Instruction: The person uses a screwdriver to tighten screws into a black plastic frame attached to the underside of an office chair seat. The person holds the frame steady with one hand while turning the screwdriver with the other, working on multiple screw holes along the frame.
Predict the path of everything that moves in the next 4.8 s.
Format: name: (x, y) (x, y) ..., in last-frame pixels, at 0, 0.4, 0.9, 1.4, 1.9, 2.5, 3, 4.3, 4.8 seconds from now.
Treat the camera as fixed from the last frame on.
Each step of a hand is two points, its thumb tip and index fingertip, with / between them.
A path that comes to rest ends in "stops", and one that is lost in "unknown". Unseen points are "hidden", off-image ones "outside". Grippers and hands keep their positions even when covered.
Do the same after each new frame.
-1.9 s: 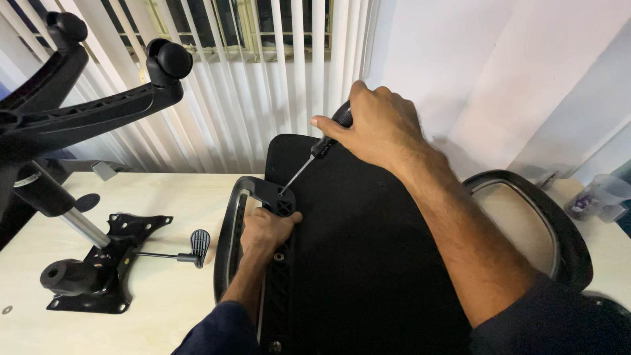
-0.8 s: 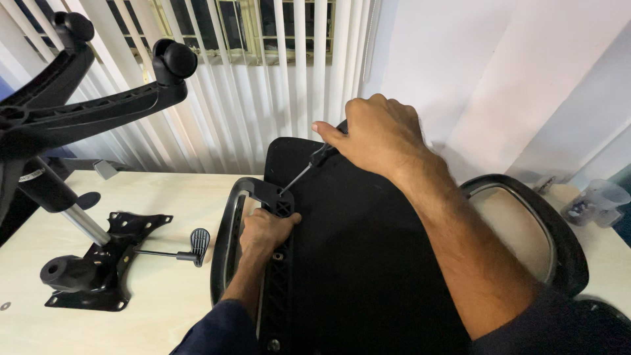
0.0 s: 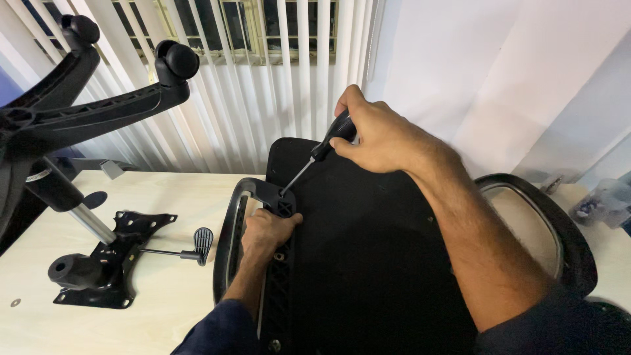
black-handled screwdriver: (321, 151) (320, 157) (319, 155) (317, 154) (328, 155) (321, 155) (323, 164) (315, 153) (313, 147)
right hand: (333, 143)/(345, 116) (324, 141)/(363, 144) (319, 132)/(366, 148) (319, 135)/(357, 134) (335, 137)/(378, 144) (323, 135)/(367, 147) (332, 160)/(335, 138) (319, 123)/(328, 122) (310, 123)/(318, 118)

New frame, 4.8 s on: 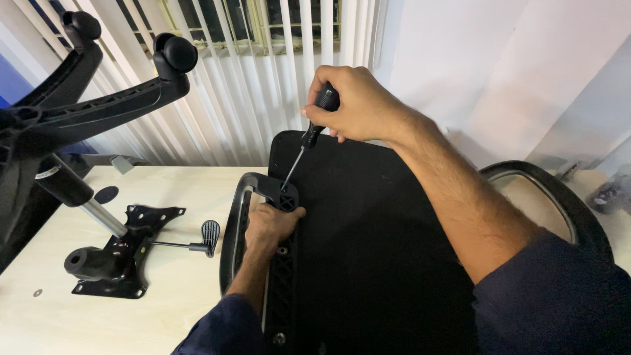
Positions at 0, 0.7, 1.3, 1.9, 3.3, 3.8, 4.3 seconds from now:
black-handled screwdriver: (311, 137) (319, 142) (313, 142) (306, 138) (311, 142) (322, 152) (343, 170)
left hand: (305, 211)/(267, 214) (304, 210)/(265, 215) (305, 211)/(265, 215) (306, 210)/(268, 216) (302, 211)/(266, 216) (302, 211)/(267, 219) (286, 265)/(262, 275)
right hand: (307, 112)/(315, 107) (329, 121)/(336, 108) (311, 108)/(337, 103) (304, 116)/(319, 103) (310, 119)/(349, 127) (329, 142)/(343, 125) (360, 166)/(372, 156)

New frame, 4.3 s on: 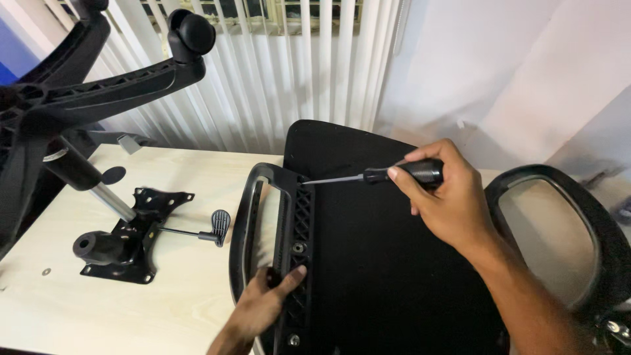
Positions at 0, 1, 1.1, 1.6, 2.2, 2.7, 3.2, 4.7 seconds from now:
black-handled screwdriver: (375, 176) (387, 210) (385, 217) (383, 242) (390, 259) (371, 265) (346, 260) (287, 256)
left hand: (304, 268)/(276, 273) (296, 249)/(286, 256) (297, 251)/(283, 257) (274, 283)/(256, 261) (276, 288)/(273, 279) (281, 290)/(278, 282) (283, 298)/(282, 283) (282, 293)/(273, 290)
right hand: (394, 173)/(408, 163) (421, 211)/(430, 196) (421, 215)/(428, 201) (423, 235)/(426, 216) (433, 253)/(437, 234) (401, 266)/(409, 244) (369, 259)/(362, 231) (284, 258)/(283, 219)

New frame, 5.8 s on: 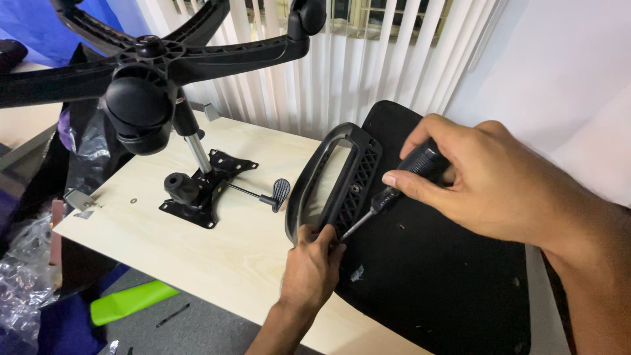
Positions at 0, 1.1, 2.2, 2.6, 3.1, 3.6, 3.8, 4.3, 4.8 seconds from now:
right hand: (392, 184)/(413, 164) (388, 189)/(414, 175) (398, 194)/(416, 160) (412, 210)/(411, 169) (401, 191)/(415, 166) (391, 191)/(393, 153) (396, 193)/(402, 160) (394, 196)/(398, 153) (393, 179)/(424, 161)

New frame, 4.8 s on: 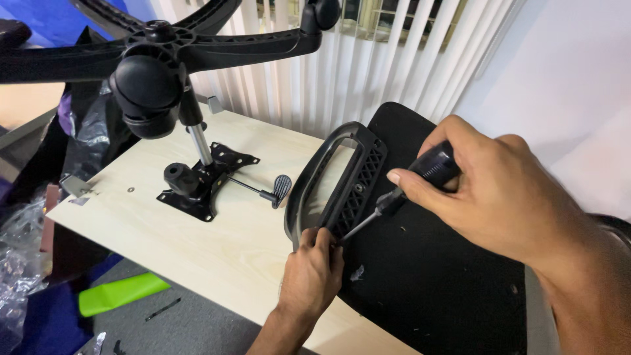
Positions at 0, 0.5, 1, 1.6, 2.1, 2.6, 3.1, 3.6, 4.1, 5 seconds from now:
black-handled screwdriver: (393, 200) (398, 194) (397, 206) (398, 203) (381, 208) (387, 213) (393, 212) (394, 216) (387, 210) (389, 217)
left hand: (339, 248)/(328, 244) (340, 247)/(328, 249) (341, 253)/(330, 248) (340, 258)/(327, 242) (328, 250)/(324, 246) (331, 254)/(323, 248) (338, 245)/(323, 243) (341, 252)/(323, 242) (328, 256)/(321, 241) (323, 248)/(312, 226)
right hand: (400, 182)/(431, 164) (399, 187)/(406, 148) (393, 191)/(418, 178) (411, 194)/(426, 165) (387, 212)/(392, 170) (414, 223)/(416, 190) (411, 217)/(431, 185) (414, 225)/(418, 192) (404, 224)/(401, 179) (404, 222)/(413, 191)

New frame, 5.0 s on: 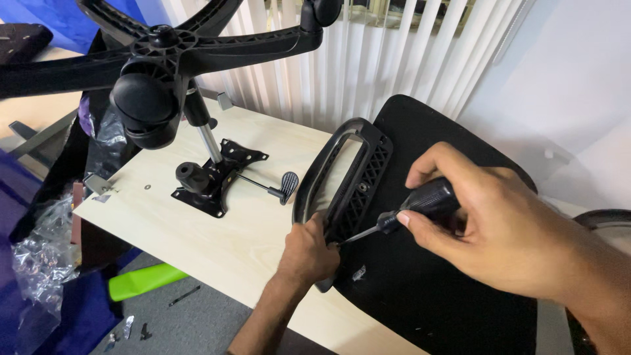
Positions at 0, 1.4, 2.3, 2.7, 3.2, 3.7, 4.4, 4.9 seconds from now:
black-handled screwdriver: (392, 220) (401, 227) (417, 219) (407, 222) (412, 224) (409, 216) (424, 220) (418, 218)
right hand: (407, 225)/(417, 193) (401, 225)/(427, 203) (390, 221)/(407, 182) (403, 212)/(422, 182) (411, 218)/(431, 199) (398, 215)/(426, 201) (429, 224)/(437, 186) (424, 211)/(436, 186)

